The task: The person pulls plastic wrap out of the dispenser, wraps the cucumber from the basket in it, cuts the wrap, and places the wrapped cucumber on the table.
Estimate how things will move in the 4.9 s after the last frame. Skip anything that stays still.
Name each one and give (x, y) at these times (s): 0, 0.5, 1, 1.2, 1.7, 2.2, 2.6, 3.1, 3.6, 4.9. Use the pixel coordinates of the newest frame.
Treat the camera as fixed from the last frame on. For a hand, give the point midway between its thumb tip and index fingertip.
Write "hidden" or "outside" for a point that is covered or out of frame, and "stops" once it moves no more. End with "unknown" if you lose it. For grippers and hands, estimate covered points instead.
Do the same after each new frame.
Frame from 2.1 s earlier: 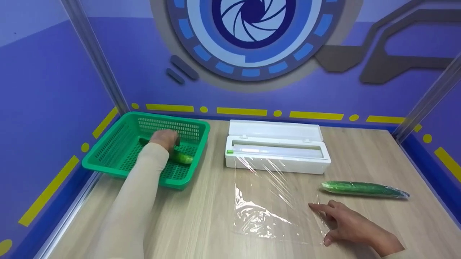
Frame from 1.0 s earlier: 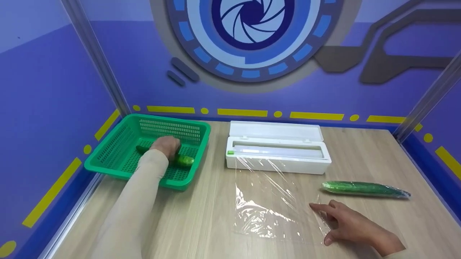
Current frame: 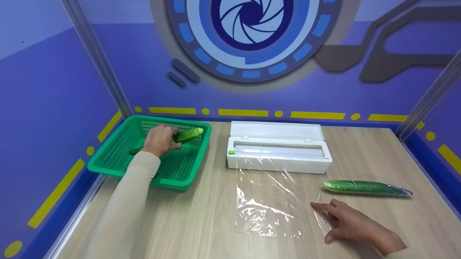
green cucumber: (169, 142) (176, 138) (200, 140) (211, 143) (236, 153) (256, 168) (270, 179) (281, 193) (285, 198) (286, 203)
left hand: (184, 142) (196, 138) (219, 143) (230, 146) (254, 158) (273, 173) (286, 185) (296, 199) (299, 205) (300, 208)

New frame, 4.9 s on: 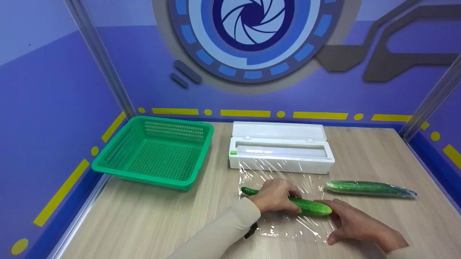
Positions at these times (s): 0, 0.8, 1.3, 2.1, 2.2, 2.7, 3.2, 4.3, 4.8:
clear plastic wrap sheet: (282, 212) (282, 212) (282, 212) (286, 202) stops
right hand: (322, 223) (325, 221) (337, 235) (342, 222) (340, 219) (338, 208) (325, 200) (319, 211) (317, 214)

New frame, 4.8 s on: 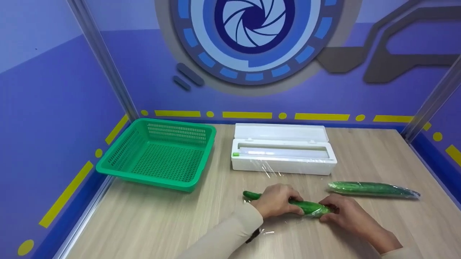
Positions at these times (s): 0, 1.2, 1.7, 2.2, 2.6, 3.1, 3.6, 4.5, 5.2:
left hand: (305, 210) (255, 241) (250, 232) (252, 218) (255, 211) (251, 193) (249, 190) (247, 197) (250, 205)

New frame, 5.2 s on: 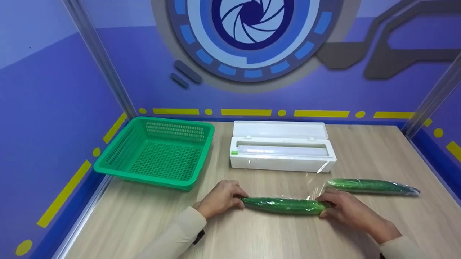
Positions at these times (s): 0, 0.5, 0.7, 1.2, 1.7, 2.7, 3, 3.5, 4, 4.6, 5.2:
green cucumber: (285, 206) (284, 204) (284, 203) (285, 202) (285, 198) (283, 194) (283, 192) (283, 191) (283, 189) stops
clear plastic wrap sheet: (285, 194) (284, 192) (284, 192) (284, 191) (284, 188) (282, 185) (283, 184) (283, 183) stops
left hand: (249, 204) (250, 205) (250, 205) (251, 203) (249, 199) (250, 195) (250, 195) (251, 194) (250, 190) stops
right hand: (318, 211) (318, 203) (319, 202) (317, 209) (318, 201) (316, 200) (317, 198) (316, 198) (315, 196) (316, 192) (318, 197)

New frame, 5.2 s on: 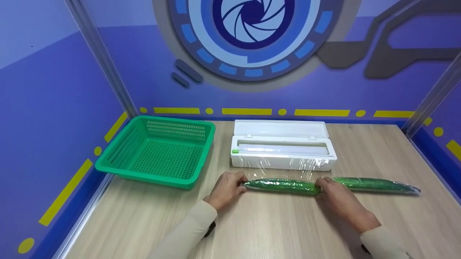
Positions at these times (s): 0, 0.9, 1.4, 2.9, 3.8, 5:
left hand: (249, 188) (250, 188) (250, 185) (241, 149) stops
right hand: (318, 196) (318, 196) (317, 195) (318, 196) (318, 195) (279, 159)

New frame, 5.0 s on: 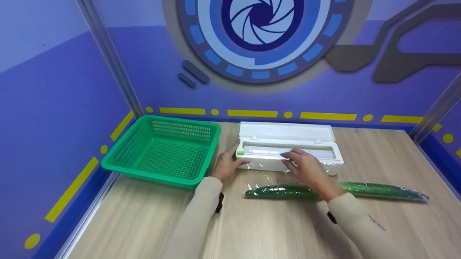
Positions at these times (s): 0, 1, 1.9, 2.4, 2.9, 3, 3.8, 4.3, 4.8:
small green cutter slider: (241, 153) (240, 153) (242, 153) (245, 153) (255, 154) (257, 154) (271, 155) (284, 156) (287, 156)
right hand: (284, 162) (245, 154) (247, 156) (250, 156) (259, 157) (260, 157) (275, 158) (287, 159) (290, 160)

